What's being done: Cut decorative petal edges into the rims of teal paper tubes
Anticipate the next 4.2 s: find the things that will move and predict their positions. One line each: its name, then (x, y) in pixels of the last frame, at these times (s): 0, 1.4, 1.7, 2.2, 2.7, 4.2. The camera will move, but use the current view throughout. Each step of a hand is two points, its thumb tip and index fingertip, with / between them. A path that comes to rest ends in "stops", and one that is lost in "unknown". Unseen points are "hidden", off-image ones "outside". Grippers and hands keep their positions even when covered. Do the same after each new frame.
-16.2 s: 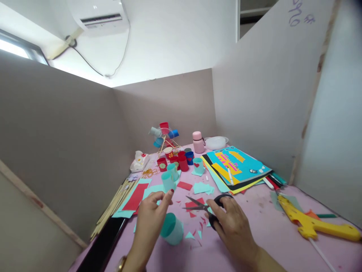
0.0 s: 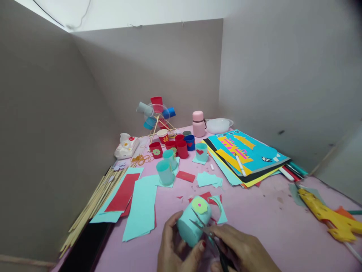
teal paper tube with green flower: (193, 221) (194, 222) (193, 221) (196, 222) (194, 215) (192, 193)
black-handled scissors: (214, 242) hidden (211, 243) (212, 243) (221, 232) (218, 218)
left hand: (200, 237)/(182, 216) (199, 238)/(182, 217) (193, 240)/(183, 216) (193, 240)/(186, 218) (190, 226)/(179, 208) (205, 221)/(206, 224)

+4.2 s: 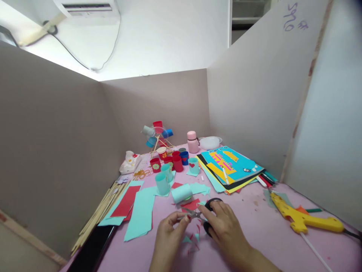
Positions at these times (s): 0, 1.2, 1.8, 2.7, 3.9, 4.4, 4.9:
teal paper tube with green flower: (182, 194) hidden (196, 197) (204, 199) (208, 255) stops
black-handled scissors: (202, 215) (212, 200) (215, 200) (223, 195) (213, 215) (218, 205) (212, 216)
left hand: (190, 215)/(192, 219) (187, 179)/(186, 170) (196, 205)/(178, 183) (202, 213)/(185, 192) (192, 215)/(200, 210) (212, 271)/(204, 214) (190, 271)/(189, 230)
right hand: (218, 222)/(198, 208) (202, 203)/(205, 197) (208, 198)/(207, 196) (214, 193)/(216, 187) (200, 228)/(201, 210) (206, 210)/(207, 202) (199, 220)/(203, 215)

